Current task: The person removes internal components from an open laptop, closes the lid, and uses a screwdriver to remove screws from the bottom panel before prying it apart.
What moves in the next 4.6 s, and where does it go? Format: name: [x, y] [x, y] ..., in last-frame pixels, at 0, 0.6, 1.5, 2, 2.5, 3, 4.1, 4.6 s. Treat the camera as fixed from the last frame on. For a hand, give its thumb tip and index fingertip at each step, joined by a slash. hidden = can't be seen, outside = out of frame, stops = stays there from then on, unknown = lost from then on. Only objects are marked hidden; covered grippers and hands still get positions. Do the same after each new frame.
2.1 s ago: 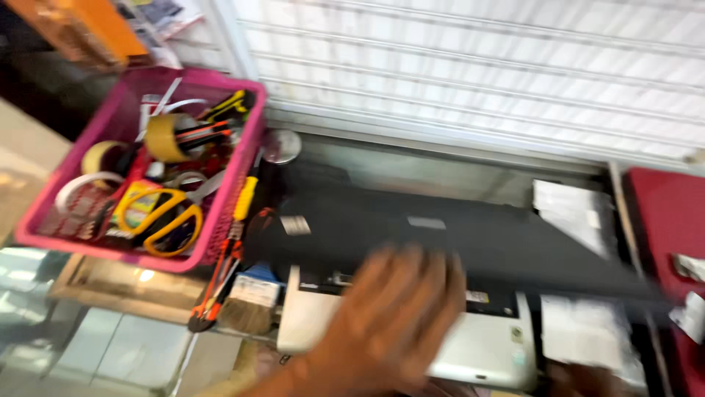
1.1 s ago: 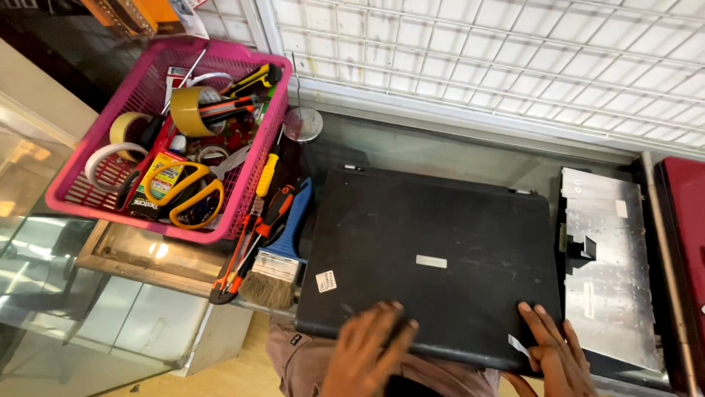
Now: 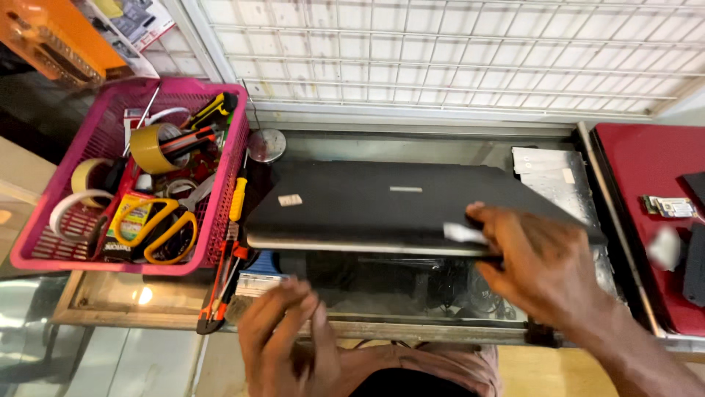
black laptop: [413, 207] [416, 171] [436, 193] [428, 215] [417, 236] [426, 244] [409, 221] [396, 204]
flat metal pry tool: [466, 234] [483, 64] [508, 121] [508, 163] [512, 216] [518, 243] [476, 153] [436, 134]
left hand: [326, 300]/[324, 292] [404, 283]/[404, 271] [416, 332]/[388, 289] [398, 357]/[366, 304] [353, 363]/[335, 309] [327, 347]/[332, 297] [423, 354]/[414, 308] [445, 316]/[439, 276]
right hand: [486, 249]/[483, 221] [473, 159]/[497, 115] [488, 166]/[528, 160] [486, 200]/[486, 198] [490, 248]/[515, 251] [498, 272]/[520, 280] [476, 186]/[489, 177] [447, 154]/[450, 140]

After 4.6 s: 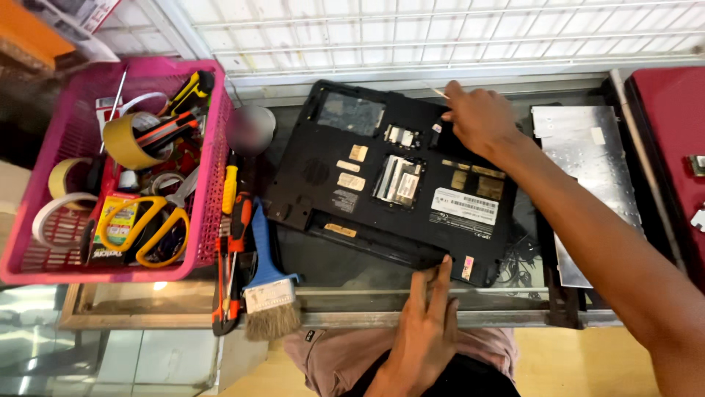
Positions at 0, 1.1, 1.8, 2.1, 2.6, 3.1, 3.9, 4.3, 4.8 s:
black laptop: [399, 179] [408, 165] [393, 181] stops
orange and black screwdriver: [237, 234] [237, 234] [237, 234] [237, 234] [237, 234] [237, 234] [238, 232] [221, 229] [486, 260]
flat metal pry tool: [441, 94] [518, 212] [579, 273] [545, 254] [542, 248] [483, 248] [451, 273] [456, 277] [468, 310]
left hand: [457, 301]/[449, 259] [276, 155]/[277, 166] [265, 158]/[261, 151] [264, 158]/[270, 149] [402, 277]/[410, 265] [216, 316]/[215, 302] [213, 304]/[224, 297] [217, 303]/[205, 297] [436, 319]/[427, 308]
right hand: [455, 117]/[458, 100] [477, 247]/[523, 205] [547, 278]/[552, 250] [533, 275]/[527, 272] [555, 265]/[529, 268] [488, 264]/[478, 268] [463, 288]/[452, 288] [466, 293]/[456, 294] [476, 307]/[461, 269]

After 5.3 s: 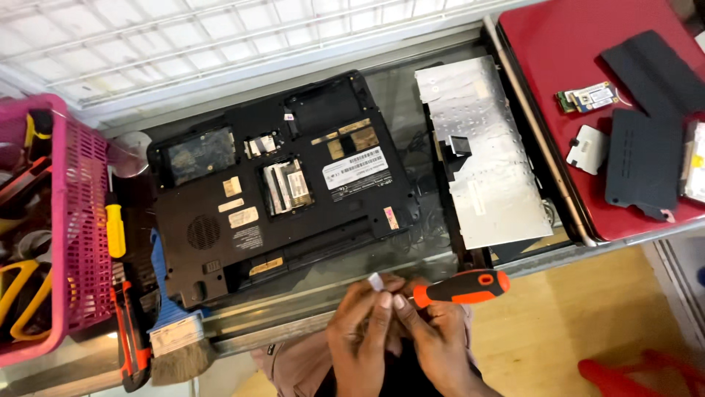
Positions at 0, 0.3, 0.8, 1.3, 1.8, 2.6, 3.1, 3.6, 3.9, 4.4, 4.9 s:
black laptop: [282, 184] [282, 184] [281, 188] [285, 189] [287, 189] [295, 194] [295, 194] [291, 197] [285, 204] [291, 203] [291, 203]
orange and black screwdriver: [452, 291] [520, 301] [409, 167] [442, 166] [426, 213] [484, 231] [435, 158] [368, 87] [382, 97] [635, 219] [409, 262]
flat metal pry tool: [378, 285] [274, 270] [245, 298] [232, 281] [226, 249] [405, 337] [373, 323] [353, 285] [335, 292] [314, 312] [340, 307]
left hand: [382, 297]/[399, 287] [281, 283]/[304, 296] [251, 297]/[248, 296] [238, 287]/[251, 308] [240, 255]/[235, 268] [408, 315]/[430, 333] [387, 321]/[387, 313] [386, 291]/[341, 273] [369, 309]/[327, 283] [328, 330]/[354, 325] [358, 333]/[368, 305]
right hand: [393, 299]/[389, 306] [454, 286]/[441, 292] [377, 223]/[410, 201] [391, 228]/[420, 207] [394, 270]/[410, 237] [467, 268]/[463, 295] [447, 202]/[445, 232] [389, 135]/[411, 141] [405, 150]/[424, 154] [613, 222]/[572, 242] [420, 310]/[415, 324]

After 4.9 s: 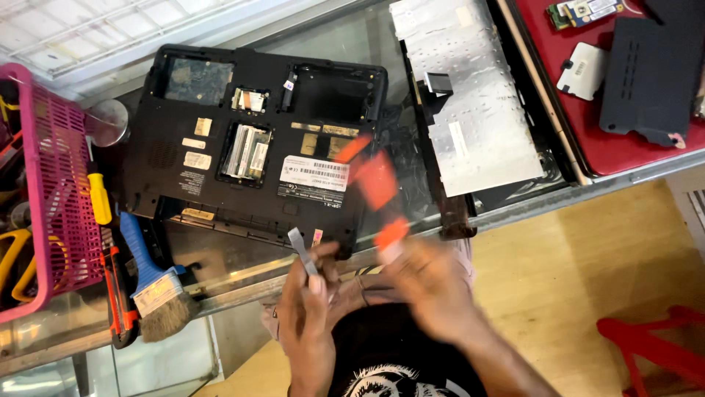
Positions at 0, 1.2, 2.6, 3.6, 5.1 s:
black laptop: [249, 149] [240, 148] [225, 150] [220, 148] [230, 147]
orange and black screwdriver: [381, 210] [319, 289] [326, 296] hidden hidden
flat metal pry tool: [302, 254] [306, 246] [298, 258] [220, 112] [301, 100]
left hand: [318, 278]/[335, 253] [306, 269]/[310, 239] [300, 284]/[319, 260] [311, 224]/[274, 193] [316, 220]/[275, 197]
right hand: [388, 255]/[384, 270] [364, 231]/[379, 186] [348, 253]/[349, 222] [217, 92]/[238, 115] [321, 141]/[300, 152]

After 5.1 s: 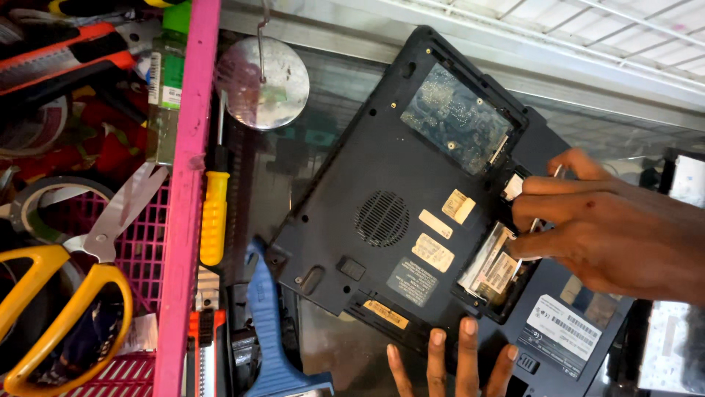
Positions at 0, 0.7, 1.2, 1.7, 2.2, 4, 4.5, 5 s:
black laptop: [457, 232] [464, 237] [479, 251] [505, 256] [542, 272] [515, 265] stops
flat metal pry tool: [544, 204] [532, 218] [565, 238] [664, 361] [698, 372] hidden outside outside
silver optical drive: hidden hidden [619, 342] [619, 342] [633, 357] outside outside outside
left hand: [519, 366]/[508, 339] [552, 396]/[514, 339] [529, 387]/[515, 340] outside/[526, 358] outside/[590, 391] outside unknown
right hand: [548, 267]/[512, 262] [547, 270]/[512, 268] [617, 250]/[585, 241] outside/[657, 362] outside/[669, 374] outside outside outside

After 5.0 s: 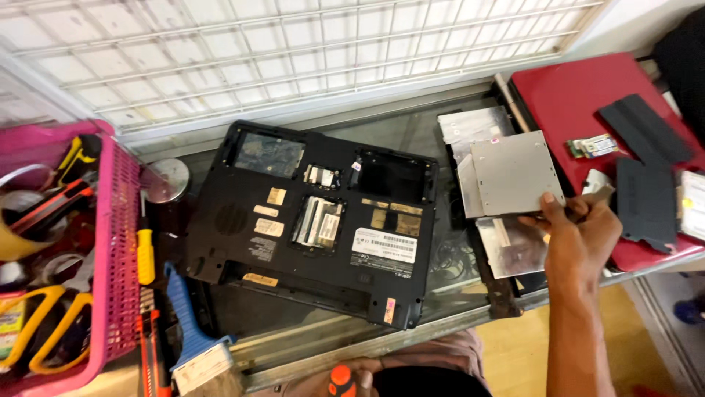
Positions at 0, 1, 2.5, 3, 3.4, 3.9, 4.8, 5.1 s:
black laptop: [314, 221] [314, 221] [330, 228] [343, 237] [342, 233] [320, 237] stops
orange and black screwdriver: [342, 383] [377, 356] [317, 330] [317, 338] [296, 329] [279, 330] [443, 238] [445, 238]
flat metal pry tool: [595, 198] [491, 290] [442, 245] [447, 277] [432, 296] [408, 317] [469, 299] [460, 295]
left hand: [377, 367]/[417, 360] [414, 364]/[411, 354] [351, 322]/[309, 290] [344, 332]/[305, 297] [323, 323]/[295, 287] [298, 334]/[276, 293] [441, 247]/[447, 253] [444, 250]/[456, 246]
right hand: [545, 198]/[571, 218] [491, 301]/[486, 325] [424, 259]/[428, 255] [430, 291]/[435, 289] [416, 311]/[427, 314] [402, 334]/[403, 309] [469, 318]/[460, 315] [464, 307]/[452, 302]

